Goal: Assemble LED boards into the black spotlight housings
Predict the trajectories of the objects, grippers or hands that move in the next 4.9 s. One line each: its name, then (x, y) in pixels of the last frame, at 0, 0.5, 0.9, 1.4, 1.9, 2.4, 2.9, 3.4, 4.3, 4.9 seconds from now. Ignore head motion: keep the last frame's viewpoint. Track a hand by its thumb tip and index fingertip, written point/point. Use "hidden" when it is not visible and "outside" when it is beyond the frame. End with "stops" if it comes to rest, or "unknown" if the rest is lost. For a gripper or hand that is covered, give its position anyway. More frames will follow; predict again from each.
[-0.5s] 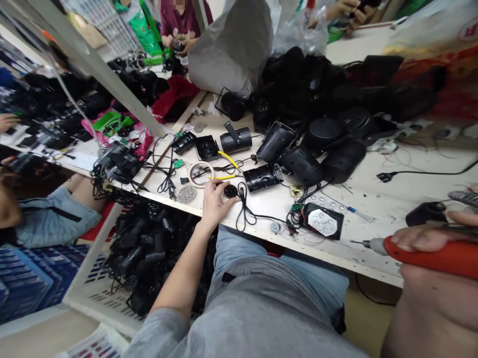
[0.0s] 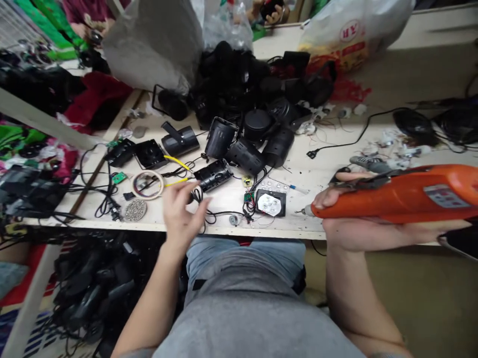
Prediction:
orange electric screwdriver: (400, 199) (415, 207) (429, 215) (420, 215) (404, 209) (403, 210) (404, 210) (404, 216) (388, 210) (380, 208)
black round perforated disc: (196, 195) (187, 197) stops
white LED board: (269, 204) (260, 201) (261, 202) (250, 203) (259, 205) (266, 207) (270, 205) (276, 207) stops
small silver motor: (233, 220) (233, 220) (233, 220) (254, 210) (275, 200) (271, 202) (271, 201) (276, 203) stops
left hand: (212, 199)/(203, 184) (305, 208)/(299, 210) (298, 209)/(296, 207) (252, 200)/(258, 199) (263, 194)/(267, 192) (261, 198)/(275, 197) (260, 199)/(278, 191) (282, 210)/(278, 199) stops

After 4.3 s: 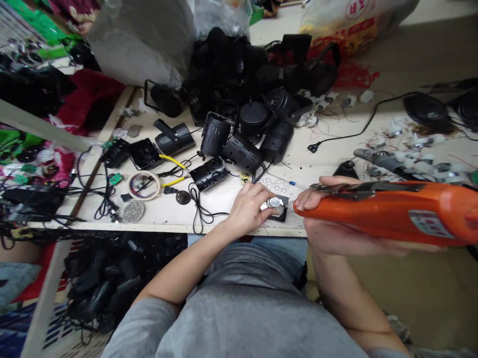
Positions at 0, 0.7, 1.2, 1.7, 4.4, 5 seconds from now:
orange electric screwdriver: (392, 210) (381, 207) (375, 185) (362, 196) (390, 111) (390, 111)
black rectangular fixture block: (277, 210) (277, 210) (277, 210) (277, 210) (277, 210) (267, 203)
left hand: (281, 211)/(275, 198) (279, 210)/(275, 198) (269, 210)/(277, 195) (268, 203)/(263, 207) (259, 206)/(257, 209) (257, 232)/(250, 236)
right hand: (447, 250)/(327, 181) (438, 248)/(319, 180) (454, 229)/(319, 171) (437, 245)/(296, 173) unknown

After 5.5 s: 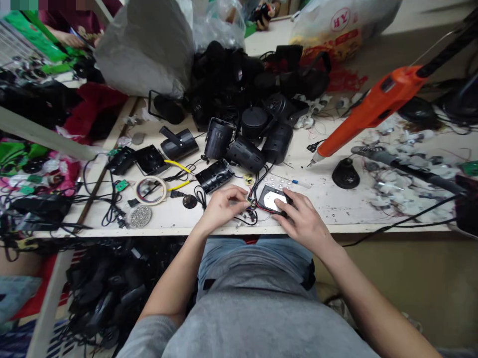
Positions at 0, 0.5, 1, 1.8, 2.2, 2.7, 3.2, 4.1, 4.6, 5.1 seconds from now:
orange electric screwdriver: (368, 112) (368, 112) (368, 112) (368, 112) (368, 112) (368, 112) (368, 112) (375, 101) (364, 201) hidden
small silver motor: hidden hidden (245, 227) (298, 233) (288, 196) (279, 200) (273, 196) stops
left hand: (251, 204)/(246, 205) (243, 229)/(242, 235) (246, 221)/(240, 224) (274, 205)/(268, 207) (272, 202)/(268, 206) (268, 208)/(267, 211) (264, 211)/(264, 217) (269, 209)/(264, 209) (273, 217)/(267, 216) (278, 220)/(275, 219)
right hand: (275, 215)/(272, 202) (273, 227)/(268, 223) (239, 228)/(243, 221) (293, 229)/(291, 226) (288, 200)/(285, 191) (284, 200)/(271, 199) (279, 198)/(265, 192) (327, 120)/(365, 98) (321, 195)/(320, 187) unknown

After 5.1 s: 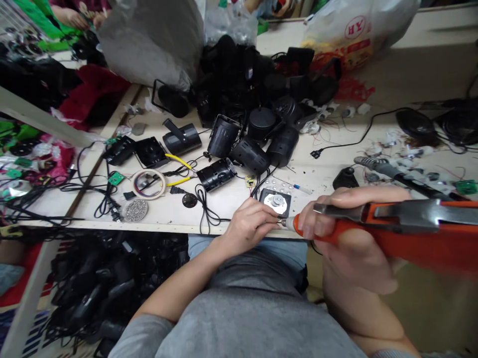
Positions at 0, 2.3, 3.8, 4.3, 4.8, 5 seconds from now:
orange electric screwdriver: hidden hidden hidden (437, 202) (454, 203) (394, 180)
left hand: (280, 224)/(277, 223) (272, 203)/(271, 205) (293, 252)/(291, 254) (328, 277)/(326, 279) unknown

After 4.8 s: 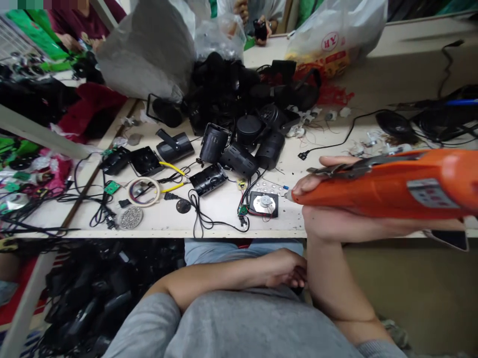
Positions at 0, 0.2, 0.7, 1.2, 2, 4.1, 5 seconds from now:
orange electric screwdriver: (388, 188) (352, 177) (322, 176) (314, 172) (312, 175) (356, 121) (356, 121)
white LED board: (264, 204) (264, 204) (268, 203) (264, 196) (233, 190) (264, 191) (266, 203)
small silver motor: (265, 201) (265, 201) (268, 199) (264, 190) hidden (271, 190) hidden
green circuit board with black power cord: (243, 210) (243, 210) hidden hidden (241, 211) (249, 206) (249, 222)
right hand: (463, 211)/(331, 164) (412, 192)/(310, 165) (360, 189)/(292, 172) (346, 182)/(291, 167) (357, 189)/(290, 167) (266, 197)/(269, 177) (278, 204)/(271, 184)

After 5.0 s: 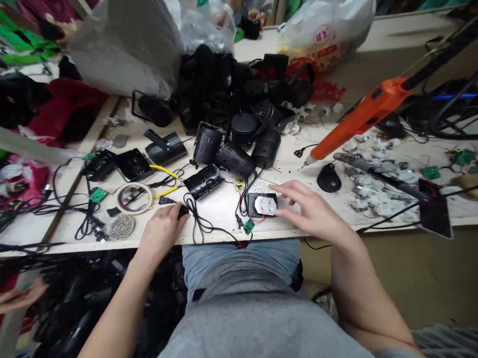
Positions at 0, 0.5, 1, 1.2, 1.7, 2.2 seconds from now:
orange electric screwdriver: (358, 119) (358, 119) (353, 149) (349, 167) (355, 188) (380, 255)
black round perforated disc: (183, 211) (188, 211) (188, 213) (184, 219) (184, 207) (257, 211)
left hand: (186, 212)/(181, 203) (187, 215)/(186, 202) (186, 216)/(185, 206) (183, 213)/(185, 210) (180, 210)/(174, 203) (261, 230)/(257, 211)
right hand: (277, 206)/(269, 186) (313, 149)/(368, 123) unknown

